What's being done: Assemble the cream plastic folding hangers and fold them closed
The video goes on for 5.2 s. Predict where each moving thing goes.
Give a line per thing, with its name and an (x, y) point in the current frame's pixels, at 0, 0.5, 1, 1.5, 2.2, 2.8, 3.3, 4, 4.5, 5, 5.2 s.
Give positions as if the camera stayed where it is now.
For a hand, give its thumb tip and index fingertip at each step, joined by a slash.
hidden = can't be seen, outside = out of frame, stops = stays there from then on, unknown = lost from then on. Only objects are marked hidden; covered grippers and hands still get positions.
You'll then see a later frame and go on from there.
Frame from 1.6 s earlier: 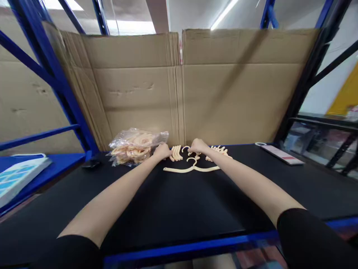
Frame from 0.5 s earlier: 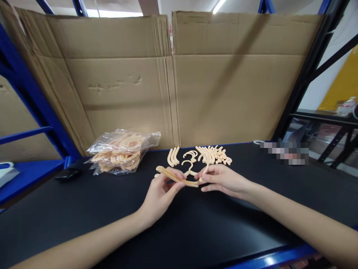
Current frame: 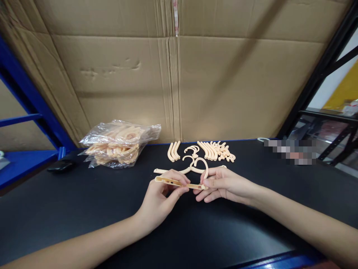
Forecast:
cream plastic hanger hook: (205, 164) (208, 164) (210, 163) (196, 165) (210, 168) (201, 164) (190, 163) (189, 177) (188, 177) (192, 164) (194, 158)
cream plastic hanger arm: (179, 184) (178, 185) (175, 179) (175, 177) (173, 178) (171, 177) (169, 175) (169, 176) (168, 178) (165, 178) (164, 174)
cream plastic hanger arm: (203, 149) (203, 149) (203, 149) (203, 149) (203, 147) (212, 140) (204, 154) (204, 162) (204, 166) (204, 164) (207, 162)
left hand: (187, 186)/(187, 188) (186, 187)/(186, 189) (188, 183)/(182, 182) (199, 192)/(191, 182) (195, 187)/(184, 185) (192, 185)/(182, 182) (192, 187)/(178, 181) (195, 189)/(180, 184) (195, 190)/(178, 186) (193, 186)/(176, 184) (190, 183)/(174, 179)
right hand: (203, 183)/(202, 185) (198, 186)/(203, 186) (199, 182)/(201, 184) (197, 186)/(197, 185) (206, 157)/(204, 160) (219, 141)/(216, 143) (201, 177)/(200, 168) (197, 185)/(194, 175) (194, 190)/(194, 183) (192, 190)/(194, 184) (193, 185)/(195, 175)

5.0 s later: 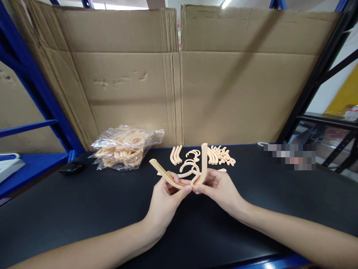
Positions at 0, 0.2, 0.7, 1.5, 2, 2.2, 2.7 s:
cream plastic hanger hook: (194, 166) (195, 160) (189, 148) (193, 161) stops
cream plastic hanger arm: (169, 179) (168, 175) (167, 163) (174, 181) stops
cream plastic hanger arm: (204, 167) (207, 165) (210, 169) (210, 180) (210, 177) stops
left hand: (194, 186)/(179, 184) (192, 183)/(177, 179) (175, 167)/(170, 163) (169, 181)/(169, 182) (167, 179)/(169, 177) (166, 180)/(168, 177) (168, 181)/(171, 178)
right hand: (194, 189)/(196, 184) (195, 185)/(197, 176) (218, 168)/(215, 165) (220, 178)/(221, 179) (221, 174)/(220, 174) (221, 174)/(221, 174) (218, 176)/(217, 170)

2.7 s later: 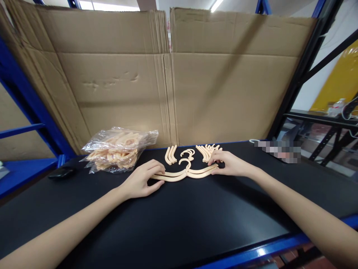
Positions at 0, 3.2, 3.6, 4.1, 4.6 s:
cream plastic hanger arm: (169, 179) (156, 177) stops
cream plastic hanger hook: (191, 149) (191, 149) (189, 151) (190, 140) (212, 139)
cream plastic hanger arm: (166, 155) (166, 155) (166, 155) (168, 153) (172, 150)
left hand: (162, 181)/(165, 177) (162, 160)/(162, 159) (165, 155)/(163, 152) unknown
right hand: (211, 173)/(210, 168) (203, 148)/(201, 150) (190, 158)/(193, 160) (190, 143)/(193, 149) (199, 154)/(201, 153)

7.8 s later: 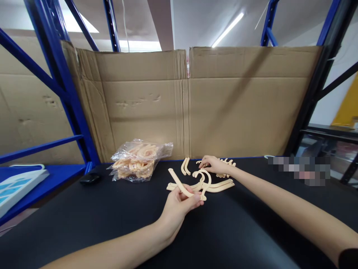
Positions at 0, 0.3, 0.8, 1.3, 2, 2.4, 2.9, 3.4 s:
cream plastic hanger hook: (208, 174) (208, 175) (203, 174) (206, 173) (205, 185) (207, 190) (206, 180) (208, 162)
cream plastic hanger arm: (182, 188) (183, 189) (182, 189) (183, 187) (186, 191) (187, 193) (184, 193) (186, 186)
cream plastic hanger arm: (215, 165) (214, 165) (216, 164) (223, 152) (219, 177) (222, 181) (218, 178) (225, 181)
left hand: (203, 194)/(192, 192) (203, 194)/(192, 192) (203, 193)/(192, 191) (204, 194)/(193, 191) (210, 201)/(195, 196) (212, 203)/(196, 197) (210, 200)/(194, 196) (187, 184)/(181, 179)
right hand: (201, 170)/(198, 169) (212, 170)/(209, 167) (215, 162)/(214, 164) (231, 160)/(232, 152) (212, 198)/(210, 192) (213, 202)/(211, 194) (209, 201)/(210, 196) (230, 183)/(229, 177)

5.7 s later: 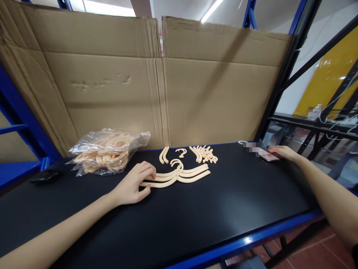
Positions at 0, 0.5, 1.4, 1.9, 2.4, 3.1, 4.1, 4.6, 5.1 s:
cream plastic hanger arm: (161, 156) (161, 156) (161, 156) (161, 156) (159, 158) (161, 167) (152, 171) (154, 176) (151, 184)
cream plastic hanger hook: (182, 150) (182, 150) (182, 150) (182, 150) (182, 150) (182, 150) (181, 151) (179, 153) (186, 163)
left hand: (148, 186)/(154, 183) (148, 186)/(154, 183) (148, 180)/(152, 180) (146, 176)/(150, 177) (146, 177)/(150, 178) (168, 180)/(170, 178) (167, 183)/(160, 175) (172, 187)/(165, 182) (173, 188)/(168, 187)
right hand: (270, 148)/(268, 151) (270, 151)/(268, 153) (231, 133)/(227, 133) (167, 158)/(168, 158) (164, 164)/(167, 163) (168, 185)/(173, 190) (181, 152)/(179, 152) (183, 168)/(182, 165) (176, 184)/(176, 182)

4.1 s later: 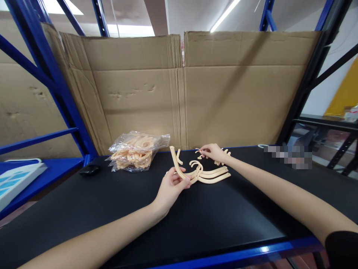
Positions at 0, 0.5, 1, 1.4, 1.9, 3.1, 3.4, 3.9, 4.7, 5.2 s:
cream plastic hanger arm: (178, 167) (180, 172) (179, 179) (183, 180) (180, 182) (183, 182) (182, 176) (179, 176) stops
cream plastic hanger hook: (200, 152) (202, 152) (210, 161) (207, 164) (206, 164) (208, 168) (208, 167) (206, 164) (201, 162) (201, 163)
cream plastic hanger arm: (214, 154) (214, 154) (214, 154) (214, 154) (214, 154) (214, 154) (214, 154) (214, 154) (217, 145) (208, 150)
left hand: (193, 178)/(186, 172) (198, 183)/(190, 178) (200, 184)/(194, 182) (202, 187)/(198, 187) (201, 187)/(196, 186) (206, 189)/(200, 188) (203, 185)/(197, 185) (201, 182)/(193, 182) (200, 181)/(193, 178) (201, 183)/(194, 179)
right hand: (200, 152)/(199, 153) (207, 166)/(205, 164) (203, 180)/(202, 178) (202, 185)/(201, 184) (202, 183)/(202, 183) (200, 187)/(205, 186) (200, 183)/(204, 185) (211, 158)/(208, 163) (220, 145)/(217, 146) (210, 167)/(211, 157)

